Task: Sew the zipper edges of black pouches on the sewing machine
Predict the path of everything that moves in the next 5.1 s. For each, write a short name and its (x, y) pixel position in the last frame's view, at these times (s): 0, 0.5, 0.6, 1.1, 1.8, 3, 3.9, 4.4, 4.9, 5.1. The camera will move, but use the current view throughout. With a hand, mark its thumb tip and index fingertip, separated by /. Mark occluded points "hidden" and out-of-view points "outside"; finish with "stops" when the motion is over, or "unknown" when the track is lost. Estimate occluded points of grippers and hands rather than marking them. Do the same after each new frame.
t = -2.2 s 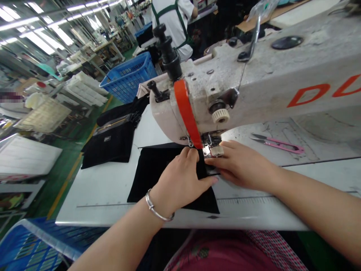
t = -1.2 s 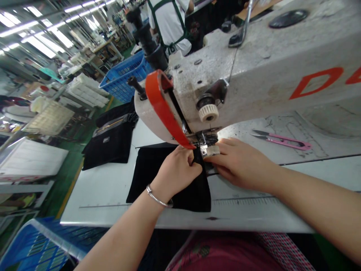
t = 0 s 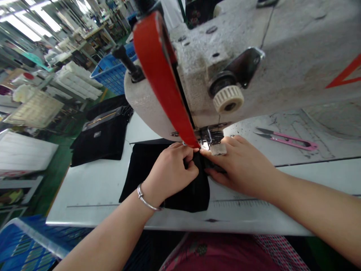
black zippered pouch: (165, 175) (167, 177) (166, 177) (169, 175) (169, 173) (167, 173) (164, 165) (165, 165) (163, 161) (163, 154)
left hand: (189, 162)/(190, 165) (192, 160)/(199, 160) (190, 158)/(199, 154) (193, 158)/(201, 154) (193, 155)/(201, 151) (190, 191)/(207, 175) (196, 197)/(207, 194) (198, 200)/(210, 197) (199, 200)/(210, 198) (197, 189)/(207, 187)
right hand: (210, 170)/(204, 155) (213, 168)/(206, 161) (213, 170)/(207, 164) (215, 171)/(203, 164) (223, 169)/(205, 163) (217, 203)/(207, 195) (224, 215)/(211, 208) (223, 215)/(211, 209) (224, 209)/(206, 199) (220, 198)/(205, 191)

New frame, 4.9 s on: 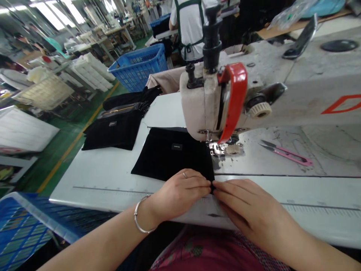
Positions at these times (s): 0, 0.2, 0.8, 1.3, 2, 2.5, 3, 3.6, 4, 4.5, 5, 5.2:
black zippered pouch: (175, 156) (175, 150) (174, 133) (173, 127) (162, 170) (176, 205) (179, 209) (180, 207) (189, 212) (188, 202) (184, 193) (183, 192)
left hand: (204, 195)/(214, 194) (203, 185)/(212, 185) (199, 157)/(209, 158) (199, 146)/(206, 149) (192, 167)/(203, 154) (205, 175)/(210, 160) (197, 174)/(208, 175) (196, 170)/(204, 171) (208, 178)/(214, 176) (195, 172)/(206, 157) (190, 223)/(197, 186) (205, 250)/(221, 227)
right hand: (226, 206)/(211, 195) (224, 196)/(210, 188) (218, 173)/(210, 164) (216, 170)/(209, 163) (227, 159)/(225, 154) (225, 160)/(227, 157) (225, 176)/(212, 170) (220, 183)/(206, 177) (214, 194)/(210, 184) (218, 189)/(209, 178) (219, 242)/(206, 228) (242, 258)/(226, 245)

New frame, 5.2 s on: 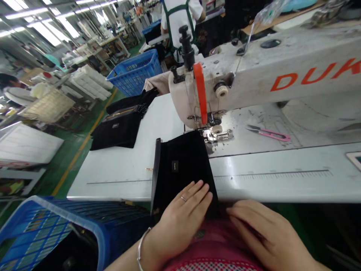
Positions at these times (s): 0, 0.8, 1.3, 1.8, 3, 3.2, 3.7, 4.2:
black zippered pouch: (183, 175) (185, 178) (184, 177) (183, 170) (181, 143) (180, 137) (178, 125) (177, 118)
left hand: (204, 217)/(216, 197) (210, 220)/(218, 215) (209, 222)/(217, 217) (208, 212)/(215, 213) (204, 175)/(211, 173) (202, 168)/(209, 165) (199, 146)/(204, 145) (198, 136)/(201, 138)
right hand: (235, 219)/(222, 212) (215, 222)/(220, 228) (222, 227)/(224, 232) (228, 219)/(213, 210) (219, 182)/(208, 175) (216, 173)/(206, 166) (211, 152)/(207, 147) (211, 148)/(208, 145)

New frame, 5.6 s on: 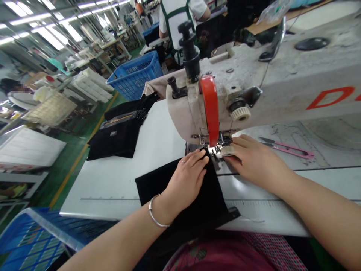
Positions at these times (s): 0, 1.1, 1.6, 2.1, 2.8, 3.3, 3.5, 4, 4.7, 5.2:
black zippered pouch: (183, 197) (177, 181) (177, 179) (175, 156) (175, 139) (175, 146) (174, 143) (173, 140) (172, 140) (168, 148)
left hand: (204, 170)/(211, 160) (217, 225)/(219, 199) (218, 217)/(219, 197) (209, 183)/(211, 173) (199, 164)/(204, 159) (207, 164)/(209, 163) (207, 159)/(209, 158) (206, 152)/(206, 153) (205, 154)/(207, 154) (184, 196)/(182, 162)
right hand: (225, 155)/(224, 155) (239, 206)/(248, 219) (226, 185)/(210, 183) (224, 174)/(210, 169) (225, 160)/(221, 156) (220, 169)/(215, 167) (219, 165)/(215, 161) (219, 161)/(212, 155) (220, 161)/(212, 156) (225, 160)/(213, 155)

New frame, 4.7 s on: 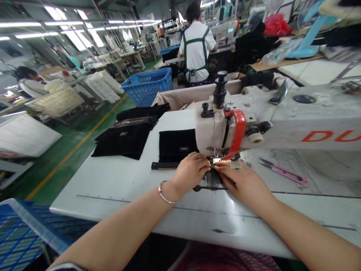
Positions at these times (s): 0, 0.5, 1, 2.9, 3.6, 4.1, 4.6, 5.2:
black zippered pouch: (182, 148) (177, 157) (66, 244) hidden hidden outside stops
black zippered pouch: (122, 140) (122, 140) (122, 140) (122, 140) (124, 140) (172, 191) (170, 236) (168, 261)
left hand: (210, 166)/(211, 167) (185, 205)/(187, 171) (80, 217)/(93, 205) unknown
right hand: (223, 176)/(216, 169) (228, 174)/(218, 169) (191, 239)/(188, 237) unknown

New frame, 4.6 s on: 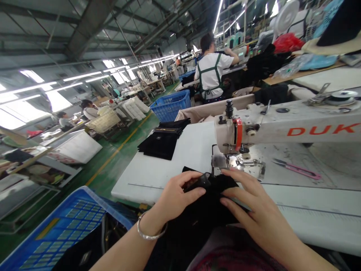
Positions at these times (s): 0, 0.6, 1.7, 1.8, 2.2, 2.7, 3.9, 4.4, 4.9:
black zippered pouch: (200, 207) (201, 213) (200, 175) (201, 181) (201, 183) (201, 182) (201, 175) stops
left hand: (204, 190)/(205, 179) (198, 201)/(196, 194) unknown
right hand: (226, 200)/(223, 198) (226, 211)/(223, 206) (234, 174)/(227, 176) (236, 178)/(229, 177) (236, 181)/(228, 178) (237, 180)/(228, 177) (249, 203)/(248, 199) (245, 209)/(238, 208) (245, 211)/(237, 210)

